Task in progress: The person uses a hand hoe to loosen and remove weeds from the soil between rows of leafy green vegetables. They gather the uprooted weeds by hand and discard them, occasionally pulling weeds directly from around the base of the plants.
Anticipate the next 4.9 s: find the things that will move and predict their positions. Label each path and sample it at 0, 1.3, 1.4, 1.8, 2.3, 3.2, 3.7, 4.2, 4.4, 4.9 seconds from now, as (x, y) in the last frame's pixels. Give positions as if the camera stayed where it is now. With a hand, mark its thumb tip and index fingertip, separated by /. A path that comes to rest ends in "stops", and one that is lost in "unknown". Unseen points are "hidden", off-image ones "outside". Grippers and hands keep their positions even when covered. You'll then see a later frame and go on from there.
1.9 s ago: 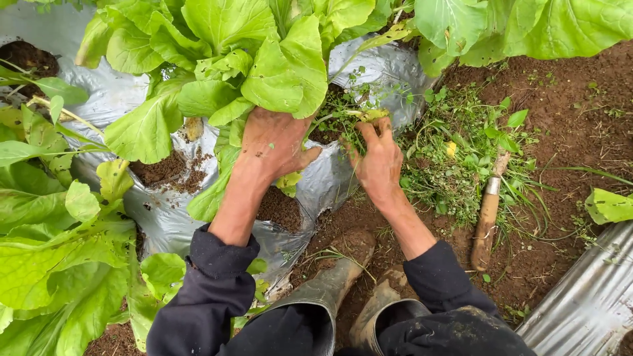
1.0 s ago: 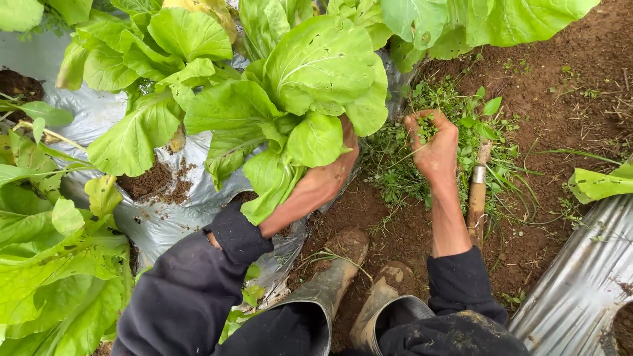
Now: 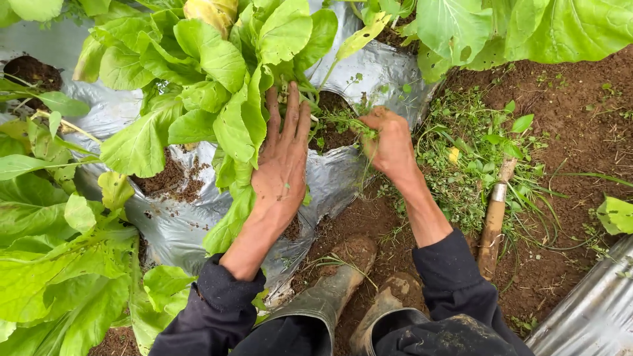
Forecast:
handful of thin weed sprigs: (354, 123) (357, 129) (340, 142) (355, 131) (340, 110) (327, 110) (367, 130) (376, 137) (394, 128) (391, 139)
left hand: (286, 142)/(307, 100) (275, 138)/(298, 87) (278, 133)/(308, 88) (278, 135)/(306, 89) (275, 146)/(305, 91) (285, 152)/(301, 100) (288, 146)/(310, 96) (284, 146)/(309, 98) (286, 147)/(309, 100) (303, 148)/(325, 102)
right hand: (366, 133)/(359, 130) (345, 138)/(348, 115) (327, 150)/(332, 128) (363, 125)/(359, 124) (358, 110)/(353, 105) (332, 99)/(325, 101) (367, 139)/(376, 122) (371, 149)/(375, 131) (370, 132)/(384, 117) (375, 146)/(386, 128)

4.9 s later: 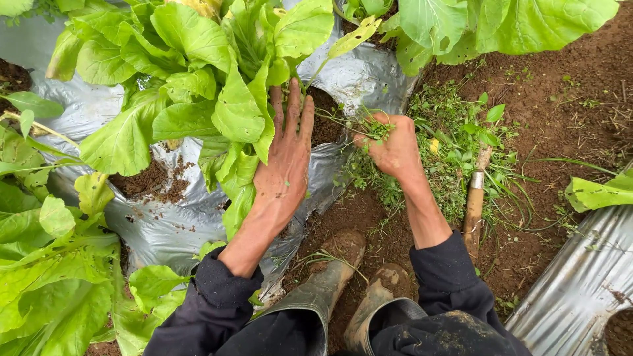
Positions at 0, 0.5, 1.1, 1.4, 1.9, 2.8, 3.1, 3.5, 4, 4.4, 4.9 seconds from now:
handful of thin weed sprigs: (374, 131) (487, 159) hidden hidden hidden hidden hidden hidden hidden hidden hidden
small clump of weeds with yellowish leaf: hidden hidden hidden hidden hidden (149, 14) (149, 14) (155, 5) outside (159, 6) (180, 19)
left hand: (289, 142)/(309, 93) (403, 200)/(434, 151) (420, 122)/(429, 70) (288, 52)/(290, 31) (230, 52)/(229, 47) (122, 59)/outside (119, 55)/outside (130, 37)/outside (132, 50)/outside (115, 34)/outside (193, 71)/(152, 17)
right hand: (358, 138)/(368, 120) (468, 149)/(487, 135) (459, 137)/(463, 122) (403, 48)/(399, 38) (245, 12)/(216, 20) (206, 62)/(212, 38) (200, 41)/(195, 39) (201, 41)/(199, 27) (204, 15)/(205, 20) (187, 41)/(202, 44) (217, 44)/(224, 45)

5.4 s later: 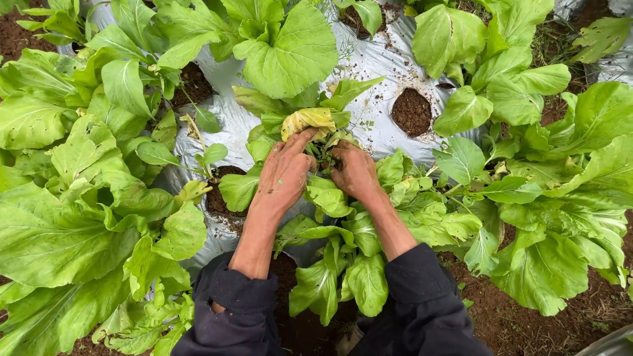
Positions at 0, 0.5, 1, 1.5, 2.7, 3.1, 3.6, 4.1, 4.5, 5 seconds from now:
small clump of weeds with yellowish leaf: (333, 148) (351, 141) (335, 138) (358, 142) (390, 129) (382, 132) (408, 128) (358, 129) (322, 123) (359, 127)
left hand: (318, 149)/(316, 120) (306, 168)/(317, 150) (307, 178)/(311, 158) (303, 174)/(311, 153) (335, 179)/(346, 156) (371, 168)/(383, 146) (336, 142)/(331, 126) (312, 164)/(317, 135) (305, 163)/(308, 135) (302, 166)/(305, 137)
right hand: (331, 170)/(331, 159) (341, 149)/(338, 148) (323, 159)/(327, 158) (345, 148)/(351, 159) (375, 133)/(377, 133) (381, 146)/(374, 144) (391, 129)/(395, 142) (349, 142)/(349, 128) (330, 136)/(337, 143) (357, 139)/(366, 149)

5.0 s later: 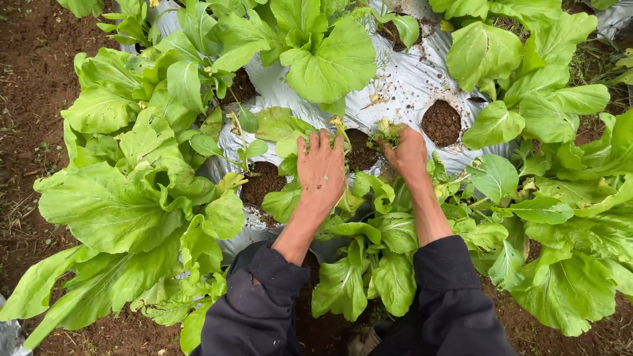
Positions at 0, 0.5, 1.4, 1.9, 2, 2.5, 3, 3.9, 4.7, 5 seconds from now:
bundle of pulled weeds: hidden hidden (448, 317) (448, 317) (448, 317) (448, 317) (442, 322) outside outside outside
small clump of weeds with yellowish leaf: (388, 133) (370, 144) (521, 249) outside outside hidden hidden hidden hidden hidden
left hand: (331, 167)/(335, 140) (332, 163)/(339, 135) (497, 237)/(523, 236) outside outside/(486, 352) (385, 322)/(410, 320) (393, 313)/(423, 326) (409, 325)/(424, 349) outside/(429, 342) outside/(426, 346)
right hand: (383, 145)/(393, 155) (373, 170)/(376, 166) (502, 262)/(514, 258) outside outside/(472, 353) outside outside outside outside outside

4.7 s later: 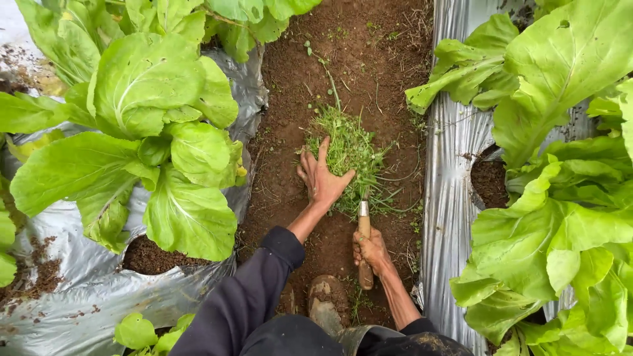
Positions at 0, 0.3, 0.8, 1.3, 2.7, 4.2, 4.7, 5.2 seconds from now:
wooden-handled sickle: (363, 210) (357, 209) (360, 224) (352, 229) hidden hidden hidden outside
bundle of pulled weeds: (348, 163) (350, 159) (344, 144) (350, 152) hidden hidden hidden outside
right hand: (355, 233)/(356, 238) (347, 231)/(350, 235) (357, 177)/(377, 180) (348, 180)/(358, 181) unknown

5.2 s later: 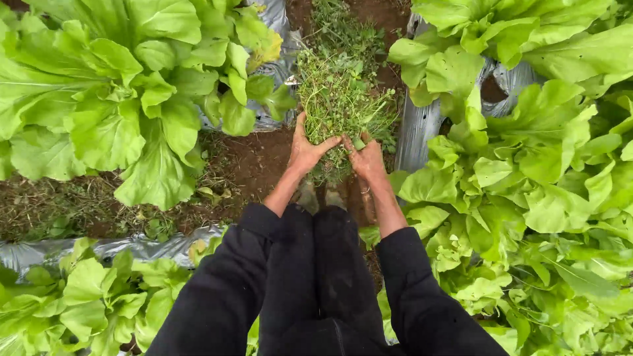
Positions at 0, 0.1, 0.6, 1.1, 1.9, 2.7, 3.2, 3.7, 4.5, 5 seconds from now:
wooden-handled sickle: (367, 198) (361, 179) (357, 124) (388, 123) (373, 101) (374, 86) (363, 58) (368, 76) (358, 108) (383, 91)
bundle of pulled weeds: (338, 104) (337, 96) (346, 100) (346, 109) (319, 85) (319, 63) (323, 50) (325, 62) (329, 61) (331, 57)
heap of dark leafy weeds: (346, 35) (346, 35) (346, 35) (346, 35) (346, 35) (346, 35) (328, 14) (336, 34) (343, 45) (347, 44)
left hand: (340, 138)/(303, 112) (339, 127)/(309, 103) (339, 125)/(320, 104) (378, 144)/(385, 136) (321, 128)/(338, 115) (331, 96)/(336, 88) (326, 101)/(334, 81) (323, 107)/(326, 83) (352, 101)/(339, 87) (334, 91)/(321, 84)
right hand: (344, 140)/(351, 143) (342, 130)/(349, 133) (345, 121)/(363, 115) (387, 132)/(392, 124) (368, 105)/(372, 101) (365, 94)/(371, 87) (357, 66)/(360, 59) (362, 87)/(363, 80) (352, 119)/(353, 112) (373, 96)/(374, 95)

